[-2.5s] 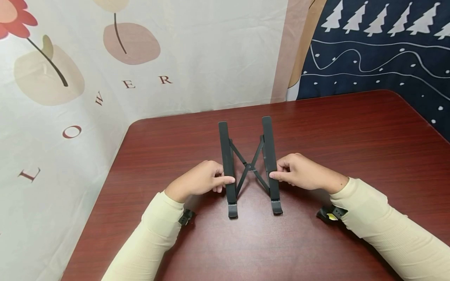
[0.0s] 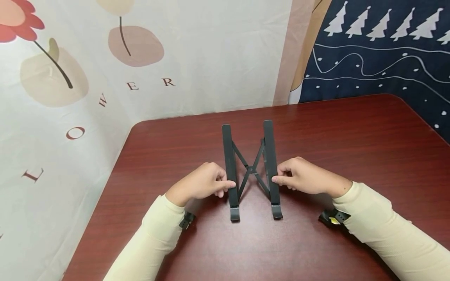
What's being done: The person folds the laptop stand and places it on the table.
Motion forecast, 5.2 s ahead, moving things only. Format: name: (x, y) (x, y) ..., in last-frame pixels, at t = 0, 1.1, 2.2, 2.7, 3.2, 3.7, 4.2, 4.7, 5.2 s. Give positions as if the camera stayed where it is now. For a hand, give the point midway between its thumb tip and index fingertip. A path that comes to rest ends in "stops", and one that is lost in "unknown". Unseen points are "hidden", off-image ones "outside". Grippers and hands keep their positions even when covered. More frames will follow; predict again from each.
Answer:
left hand: (222, 191) (228, 193) (229, 192) (229, 193) (230, 193) (230, 194) stops
right hand: (273, 184) (272, 186) (270, 186) (269, 187) (268, 187) (268, 188) (267, 189) stops

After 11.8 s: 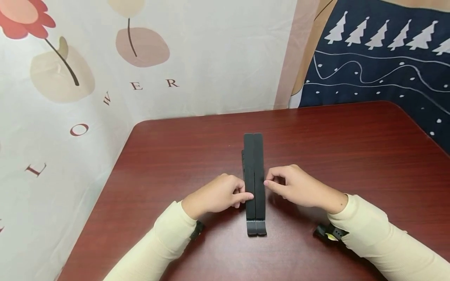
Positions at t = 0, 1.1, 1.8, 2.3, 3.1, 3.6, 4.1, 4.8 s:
left hand: (240, 203) (239, 203) (241, 206) (240, 206) (239, 204) (237, 202) (234, 200) (232, 195)
right hand: (261, 188) (258, 141) (255, 143) (252, 147) (253, 145) stops

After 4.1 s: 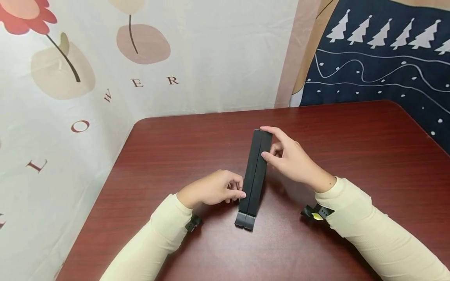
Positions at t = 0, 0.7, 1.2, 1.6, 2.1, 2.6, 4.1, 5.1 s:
right hand: (255, 142) (256, 141) (256, 141) (268, 133) (274, 150) (266, 149) (264, 154) (272, 157)

